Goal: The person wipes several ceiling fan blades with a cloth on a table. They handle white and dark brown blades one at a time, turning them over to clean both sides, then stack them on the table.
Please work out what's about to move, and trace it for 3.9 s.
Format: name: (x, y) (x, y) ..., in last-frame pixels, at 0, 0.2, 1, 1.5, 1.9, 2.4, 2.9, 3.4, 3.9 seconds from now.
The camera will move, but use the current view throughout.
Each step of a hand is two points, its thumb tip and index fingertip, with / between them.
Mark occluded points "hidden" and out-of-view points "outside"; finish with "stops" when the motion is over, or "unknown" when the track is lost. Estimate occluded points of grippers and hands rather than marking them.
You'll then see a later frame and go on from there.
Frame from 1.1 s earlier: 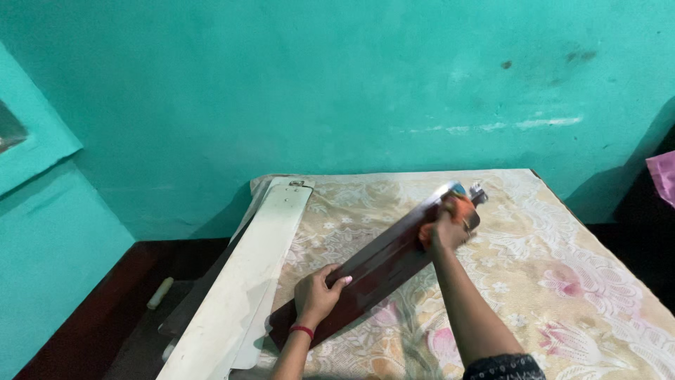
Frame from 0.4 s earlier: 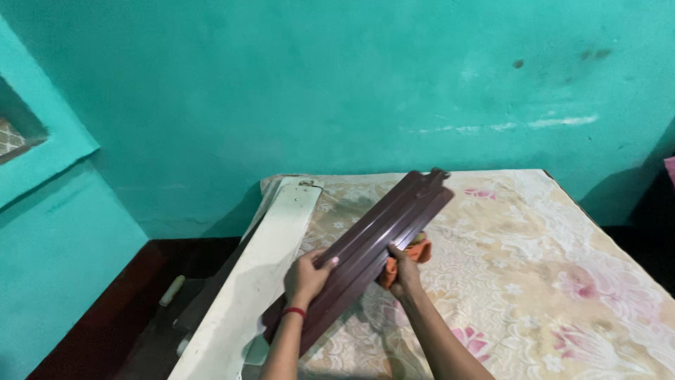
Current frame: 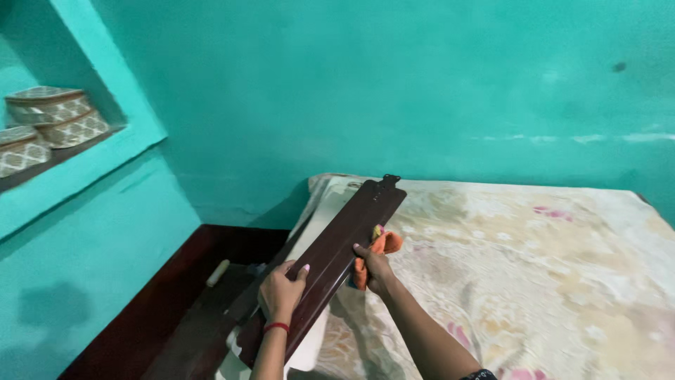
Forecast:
orange patterned cloth: (378, 249) (360, 245) (357, 241) (353, 245) (346, 244) (348, 245) (353, 250) (344, 256) (417, 279)
dark brown fan blade: (325, 266) (306, 259) (305, 269) (314, 268) (309, 264) (316, 265) (311, 269) (308, 270) (371, 253)
white fan blade: (322, 220) (322, 220) (322, 220) (322, 220) (322, 220) (322, 220) (338, 274) (334, 277) (396, 266)
stacked dark brown fan blades: hidden hidden hidden hidden hidden hidden (352, 204) (351, 200) (472, 221)
left hand: (306, 267)/(295, 263) (289, 266)/(278, 261) (292, 263)/(265, 266) (310, 261)/(279, 275) (306, 261)/(275, 274) (316, 268)/(280, 274) (312, 266)/(290, 279) (310, 264)/(298, 270) (380, 258)/(351, 247)
right hand: (354, 243)/(355, 240) (336, 245)/(338, 244) (337, 247)/(340, 251) (336, 250)/(337, 249) (337, 249)/(336, 248) (332, 252)/(335, 254) (341, 248)/(341, 244) (330, 259)/(340, 246) (401, 269)/(402, 271)

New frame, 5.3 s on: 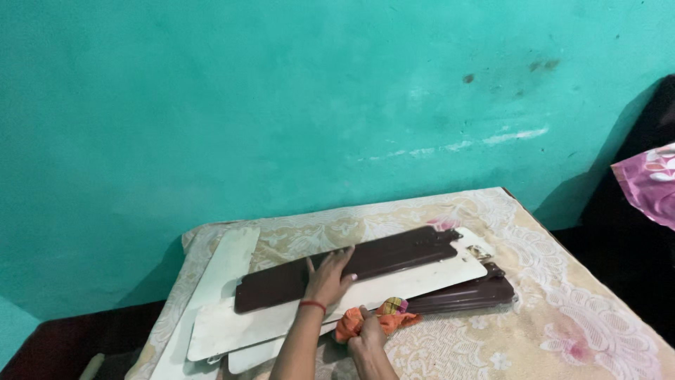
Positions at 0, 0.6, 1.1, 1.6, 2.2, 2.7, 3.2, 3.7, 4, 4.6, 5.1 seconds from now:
orange patterned cloth: (378, 318) (382, 319) (388, 341) (392, 358) (212, 379) (221, 378) (211, 376) (359, 296) (406, 320) (409, 369) (377, 326)
white fan blade: (269, 353) (269, 344) (339, 324) (325, 320) (355, 307) stops
white fan blade with ornate bracket: (214, 290) (214, 290) (214, 290) (214, 290) (204, 335) (190, 352) (127, 325) (320, 271) (383, 296) (412, 336) (423, 343)
left hand: (357, 278)/(352, 245) (346, 307)/(327, 277) (329, 325)/(315, 296) (265, 331)/(249, 308) outside outside outside (258, 309)/(239, 314) (325, 317)/(312, 300) (382, 363)/(371, 340) (374, 341)/(353, 295)
right hand: (362, 304)/(356, 307) (369, 307)/(371, 304) (375, 327)/(374, 332) (371, 348)/(376, 342) outside outside/(221, 379) (186, 375)/(189, 376) (341, 285)/(347, 289) (394, 313)/(388, 309) (399, 359)/(395, 355) (363, 322)/(361, 316)

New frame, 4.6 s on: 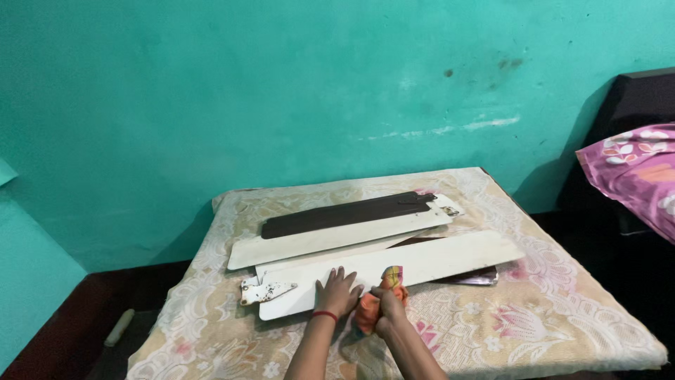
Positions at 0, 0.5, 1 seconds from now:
orange patterned cloth: (382, 296) (356, 253) (240, 274)
left hand: (360, 288)/(353, 275) (353, 265)/(339, 230) (234, 275)/(229, 259)
right hand: (374, 288)/(372, 287) (346, 249)/(344, 247) (240, 262)/(235, 270)

